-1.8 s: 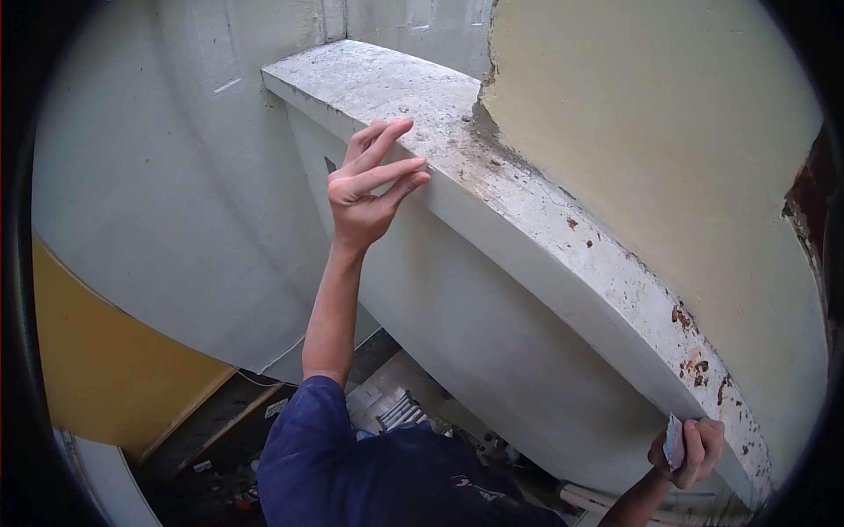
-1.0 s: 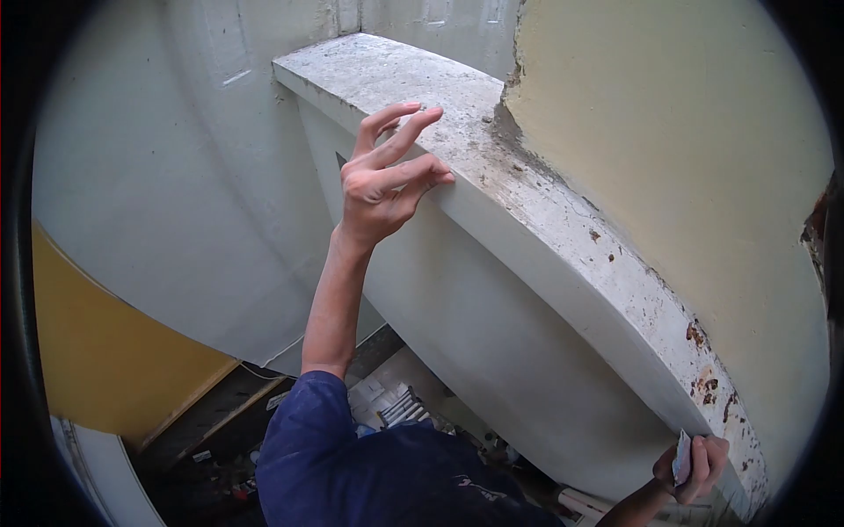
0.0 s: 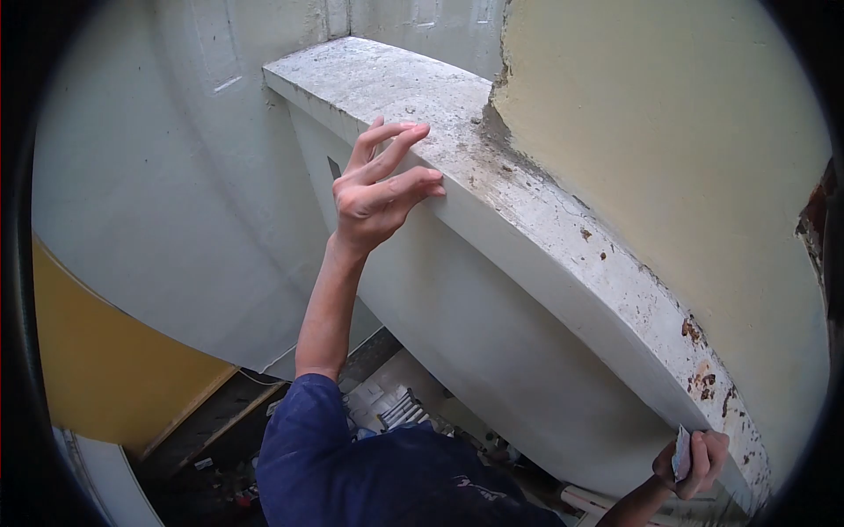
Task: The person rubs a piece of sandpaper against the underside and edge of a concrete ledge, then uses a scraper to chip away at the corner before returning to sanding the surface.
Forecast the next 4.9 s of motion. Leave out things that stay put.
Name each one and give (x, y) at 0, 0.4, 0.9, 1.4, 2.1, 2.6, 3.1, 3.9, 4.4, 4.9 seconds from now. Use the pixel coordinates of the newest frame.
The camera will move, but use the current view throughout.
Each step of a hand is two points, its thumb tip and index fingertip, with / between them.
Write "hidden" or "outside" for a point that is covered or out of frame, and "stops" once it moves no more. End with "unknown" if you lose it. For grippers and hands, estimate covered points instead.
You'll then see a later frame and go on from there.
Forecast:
folded blue-gray sandpaper: (682, 453) (682, 453) (682, 453) (683, 454) (683, 453) (684, 454) (684, 451) (678, 463) (671, 472) (640, 470)
left hand: (441, 191)/(442, 175) (438, 196)/(440, 184) (441, 192)/(444, 168) (440, 191)/(437, 171) (428, 203)/(431, 186) (442, 198)/(442, 175) (439, 188)/(439, 171) (478, 329)/(475, 324) (588, 454)/(587, 438) (641, 499)/(645, 440)
right hand: (688, 437)/(702, 435) (690, 440)/(704, 436) (688, 439)/(704, 435) (689, 441)/(703, 436) (686, 440)/(704, 437) (688, 439)/(703, 434) (690, 437)/(705, 433) (668, 466)/(692, 440) (649, 499)/(691, 442) (631, 476)/(653, 455)

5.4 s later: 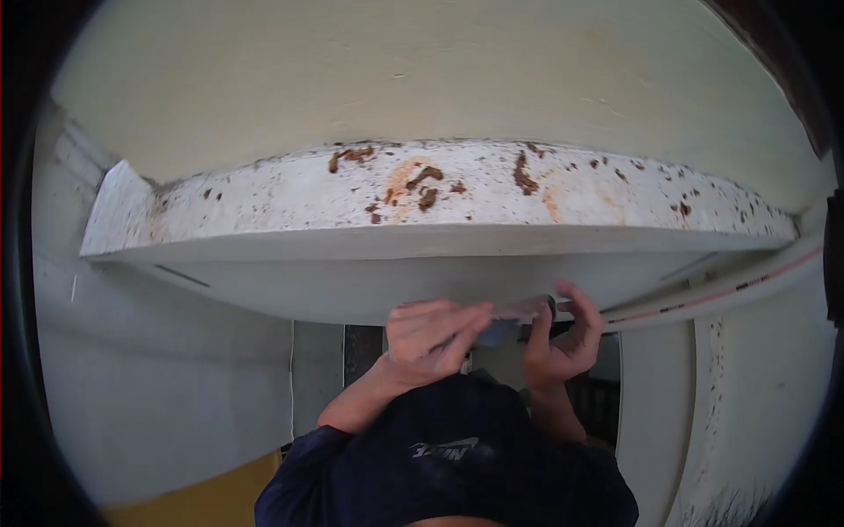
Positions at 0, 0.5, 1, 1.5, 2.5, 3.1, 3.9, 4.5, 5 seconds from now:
folded blue-gray sandpaper: (517, 316) (479, 254) (499, 250) (689, 256) (619, 248) (594, 248) (683, 252) (750, 247) (735, 249)
left hand: (480, 319)/(486, 304) (421, 287)/(421, 275) (270, 307)/(285, 290) (293, 331)/(313, 306) (403, 241)/(424, 254) (402, 237)/(420, 251) (361, 270)/(386, 266) (478, 245)/(476, 222) (489, 252)/(474, 220)
right hand: (543, 319)/(559, 297) (414, 325)/(447, 250) (438, 306)/(510, 240) (586, 280)/(662, 232) (585, 274)/(655, 234) (546, 285)/(615, 234) (588, 265)/(654, 231) (716, 249)/(749, 250) (736, 260)/(755, 253)

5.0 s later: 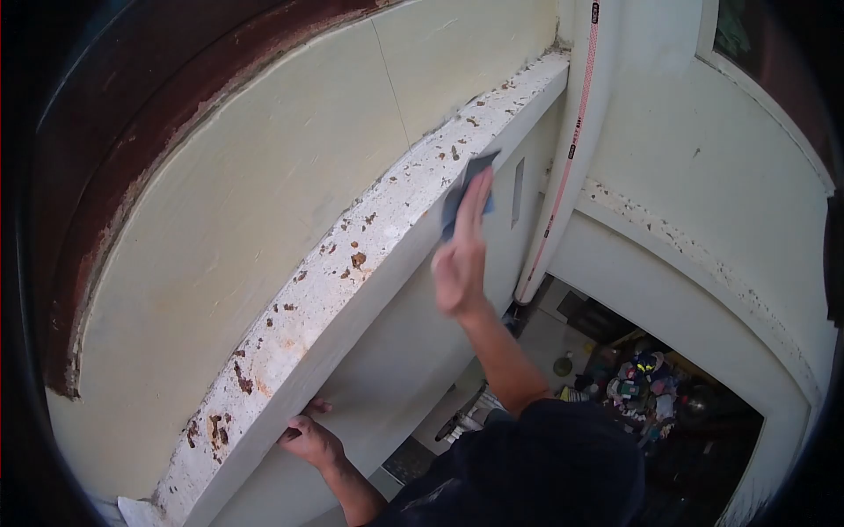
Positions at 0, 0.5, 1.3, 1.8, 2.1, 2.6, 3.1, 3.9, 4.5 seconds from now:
folded blue-gray sandpaper: (466, 192) (492, 163) (462, 211) (403, 276) (382, 297) (458, 209) (470, 175) (471, 185) (501, 154)
left hand: (290, 418)/(286, 392) (286, 417)/(291, 394) (287, 419)/(287, 394) (294, 407)/(293, 386) (302, 404)/(295, 386) (304, 402)/(295, 385) (302, 401)/(297, 383) (417, 340)/(407, 327) (450, 299)/(444, 244)
right hand: (466, 208)/(501, 156) (440, 232)/(485, 174) (415, 279)/(471, 198) (378, 344)/(428, 236) (380, 351)/(412, 250) (476, 180)/(478, 187) (479, 158)/(477, 167) (483, 157)/(484, 167) (473, 194)/(504, 147)

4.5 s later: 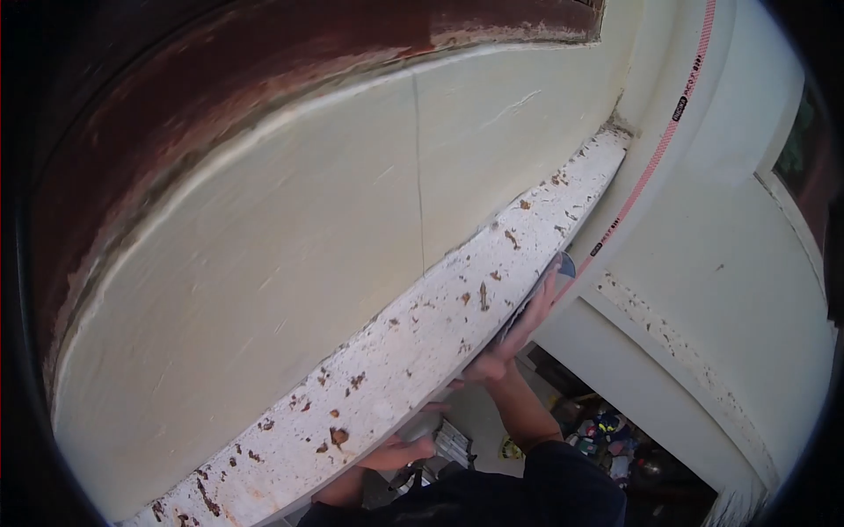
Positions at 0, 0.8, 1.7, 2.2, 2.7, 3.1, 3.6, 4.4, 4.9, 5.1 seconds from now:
folded blue-gray sandpaper: (538, 292) (621, 194) (631, 193) (616, 219) (612, 239) (544, 294) (594, 252) (561, 262) (611, 188) (583, 254)
left hand: (439, 451)/(442, 386) (428, 445)/(425, 340) (434, 465)/(455, 355) (430, 466)/(451, 349) (432, 477)/(471, 369) (409, 491)/(469, 363) (426, 492)/(473, 370) (419, 488)/(462, 407) (436, 486)/(465, 410) (449, 480)/(474, 410)
right hand: (492, 341)/(542, 278) (581, 253)/(617, 189) (603, 219)/(624, 181) (573, 244)/(617, 201) (575, 272)/(609, 223) (537, 322)/(579, 244) (541, 327)/(569, 250) (549, 286)/(583, 221) (600, 210)/(589, 185) (558, 304)/(588, 231)

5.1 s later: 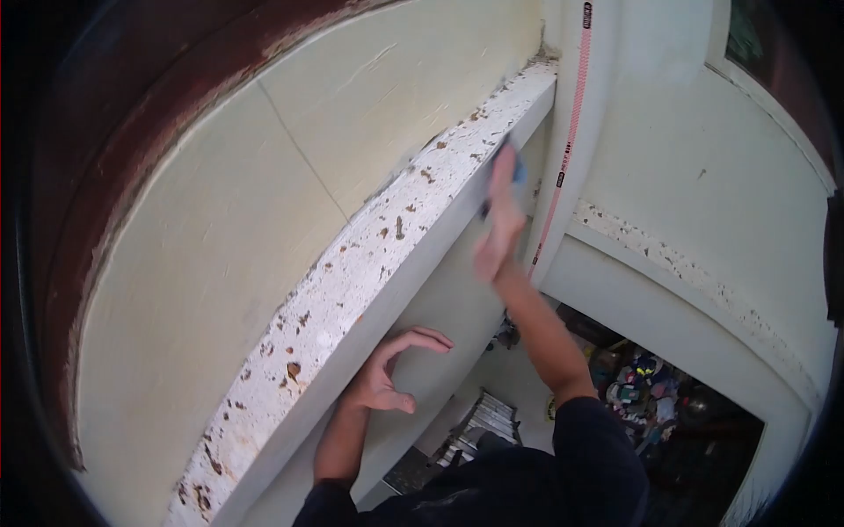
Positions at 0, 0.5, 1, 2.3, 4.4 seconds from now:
folded blue-gray sandpaper: (502, 173) (440, 253) (467, 206) (550, 106) (510, 161)
left hand: (414, 418)/(441, 349) (378, 448)/(361, 434) (326, 506)/(320, 486) (311, 519)/(304, 486) (327, 513)/(324, 479)
right hand: (484, 224)/(507, 151) (424, 312)/(442, 214) (459, 291)/(455, 196) (519, 156)/(531, 108) (507, 192)/(533, 132)

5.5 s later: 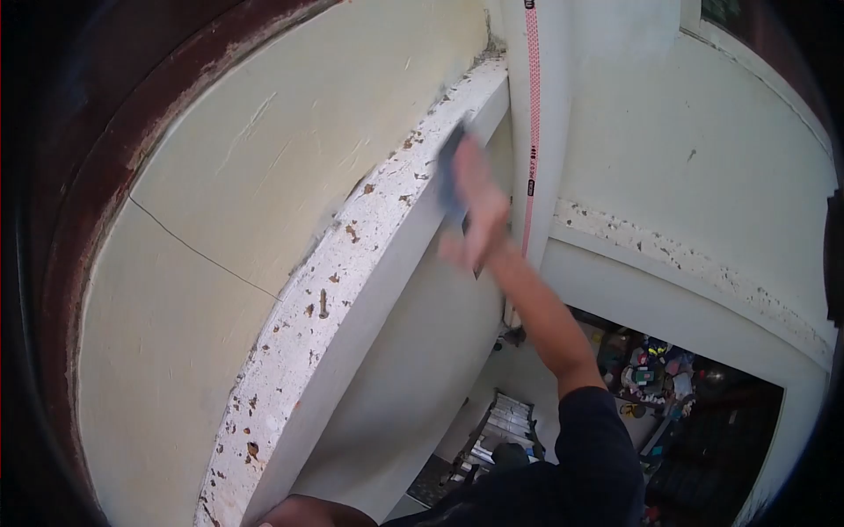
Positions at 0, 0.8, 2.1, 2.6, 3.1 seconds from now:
folded blue-gray sandpaper: (454, 169) (456, 168) (494, 94) (481, 106) (416, 193)
right hand: (433, 246)/(457, 155) (421, 229)/(472, 157) (447, 125)/(491, 105) (477, 66)/(500, 76) (427, 200)/(447, 100)

